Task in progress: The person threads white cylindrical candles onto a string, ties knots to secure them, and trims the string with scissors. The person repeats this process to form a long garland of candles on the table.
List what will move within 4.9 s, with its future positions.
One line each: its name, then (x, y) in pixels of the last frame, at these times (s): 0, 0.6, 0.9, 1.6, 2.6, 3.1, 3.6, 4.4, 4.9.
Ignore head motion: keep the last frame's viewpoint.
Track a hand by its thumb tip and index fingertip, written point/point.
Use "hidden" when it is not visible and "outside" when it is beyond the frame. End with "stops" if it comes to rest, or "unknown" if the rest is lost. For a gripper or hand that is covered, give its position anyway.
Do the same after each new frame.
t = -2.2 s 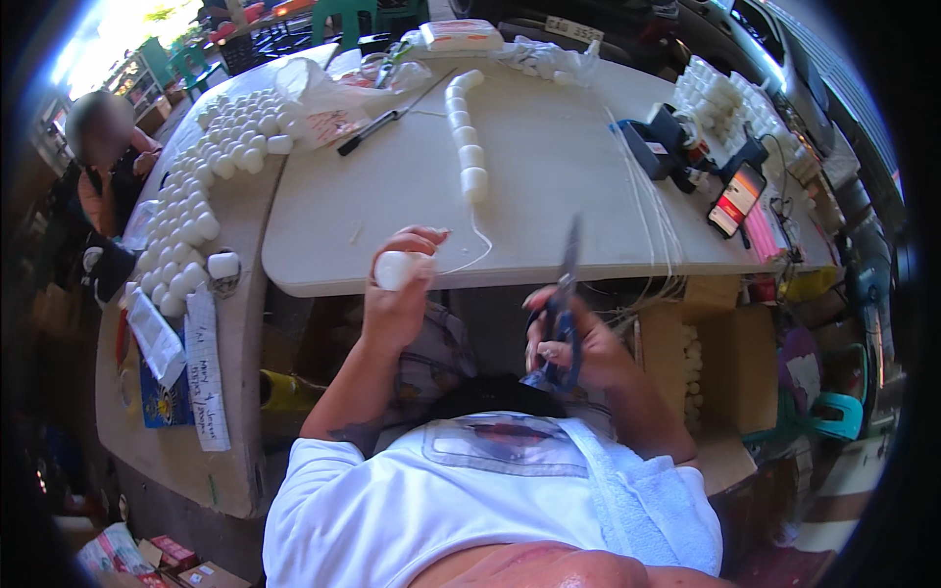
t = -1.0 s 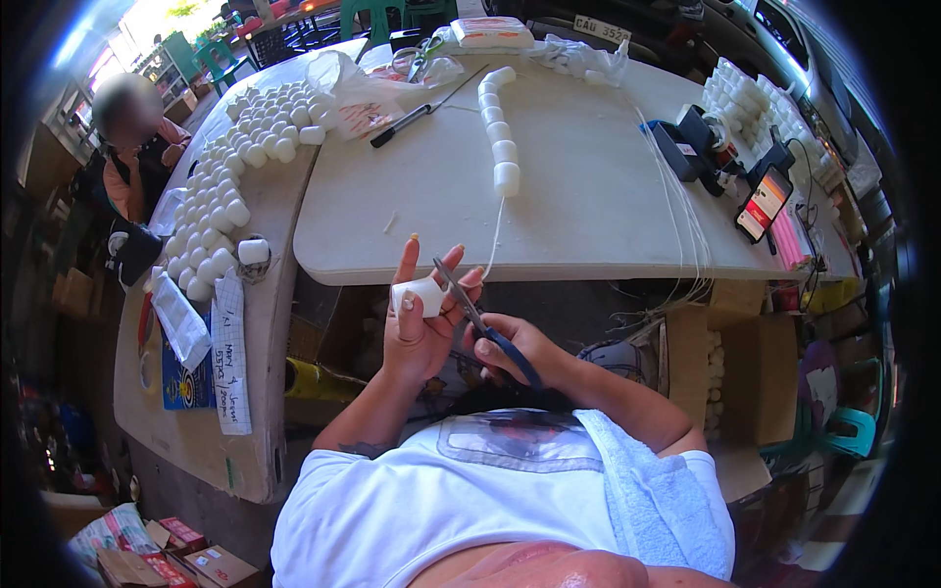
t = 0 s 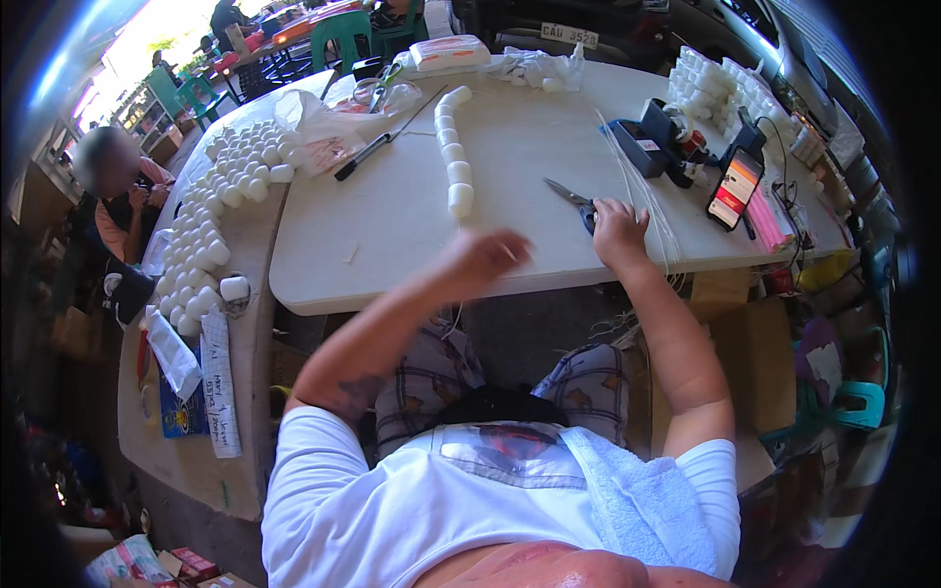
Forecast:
dark blue-handled scissors: (582, 207) (602, 213) stops
green-handled scissors: (382, 84) (386, 78) (387, 76) (518, 176) (600, 203) stops
white cylindrical candle: (460, 200) (460, 200) (460, 200) (460, 200) (484, 249) (495, 217) (488, 224) stops
left hand: (517, 265)/(520, 252) (410, 71)/(411, 60) (382, 105)/(377, 101) (466, 187)/(462, 191) (473, 256)/(500, 233) (481, 230)/(506, 201) (528, 336)/(530, 328) (542, 342)/(551, 290) (534, 328)/(539, 324)
right hand: (595, 220)/(600, 201) (526, 236)/(536, 213) (528, 239)/(534, 216) (535, 237)/(533, 193) (492, 321)/(478, 313) (542, 350)/(533, 339) (539, 346)/(539, 333) (546, 336)/(546, 321) (567, 334)/(567, 328)

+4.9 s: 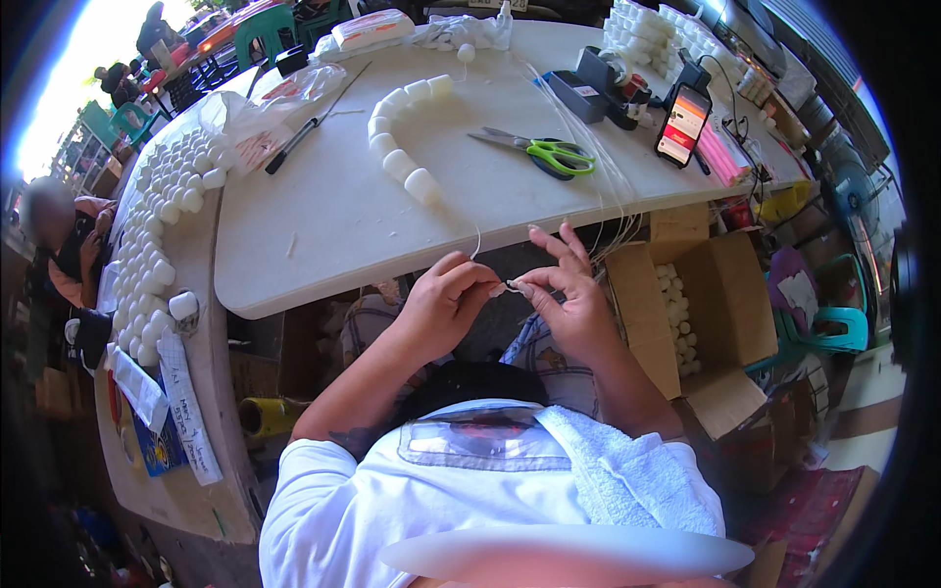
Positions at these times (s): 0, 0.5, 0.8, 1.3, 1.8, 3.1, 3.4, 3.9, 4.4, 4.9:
green-handled scissors: (541, 150) (541, 150) (541, 150) (541, 150) (541, 150) (541, 150) (541, 150) (534, 149) (697, 250) (623, 207)
string of white candles: (382, 135) (380, 137) (381, 137) (380, 139) (381, 137) (379, 131) (385, 118) (381, 111) (377, 122) (375, 120)
white cylindrical candle: (423, 187) (422, 186) (423, 186) (423, 188) (423, 187) hidden (433, 189) (308, 125) (488, 237) (476, 236)
left hand: (489, 289)/(493, 283) (490, 273)/(496, 270) (487, 273)/(499, 280) (493, 276)/(485, 281) (495, 283)/(490, 282) (433, 227)/(450, 200) (418, 200)/(437, 174) (340, 143)/(328, 89) (502, 256)/(489, 216) (489, 247)/(471, 212)
right hand: (525, 289)/(524, 283) (503, 297)/(496, 290) (500, 289)/(501, 286) (507, 300)/(497, 289) (501, 297)/(499, 289) (525, 308)/(520, 303) (559, 183)/(552, 175) (559, 164)/(562, 150) (626, 246)/(608, 205) (550, 257)/(545, 227)

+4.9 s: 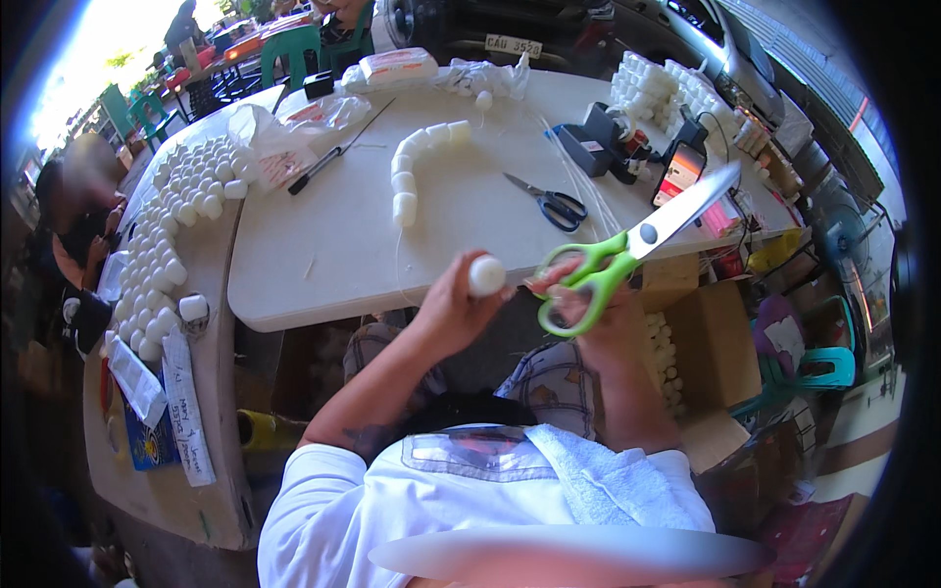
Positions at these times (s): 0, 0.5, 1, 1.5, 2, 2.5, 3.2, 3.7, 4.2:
green-handled scissors: (620, 256) (466, 327) (632, 277) (576, 234) (544, 169) stops
string of white candles: (404, 159) (403, 158) (405, 160) (405, 160) (411, 164) (438, 178) stops
white cylindrical candle: (487, 275) (383, 232) (508, 250) hidden hidden hidden hidden hidden hidden
left hand: (498, 286)/(484, 253) (368, 233)/(389, 197) (523, 270)/(518, 252) (449, 269)/(473, 253) (467, 275)/(467, 266) (498, 314)/(496, 304) (508, 315)/(510, 308) (508, 314)/(514, 307) (533, 330)/(544, 316)
right hand: (554, 297)/(551, 271) (501, 352)/(460, 371) (638, 317)/(583, 317) (591, 258)/(600, 244) (480, 318)/(468, 323) (537, 307)/(525, 289) (518, 323)/(508, 315) (524, 322)/(515, 310) (541, 310)/(536, 303)

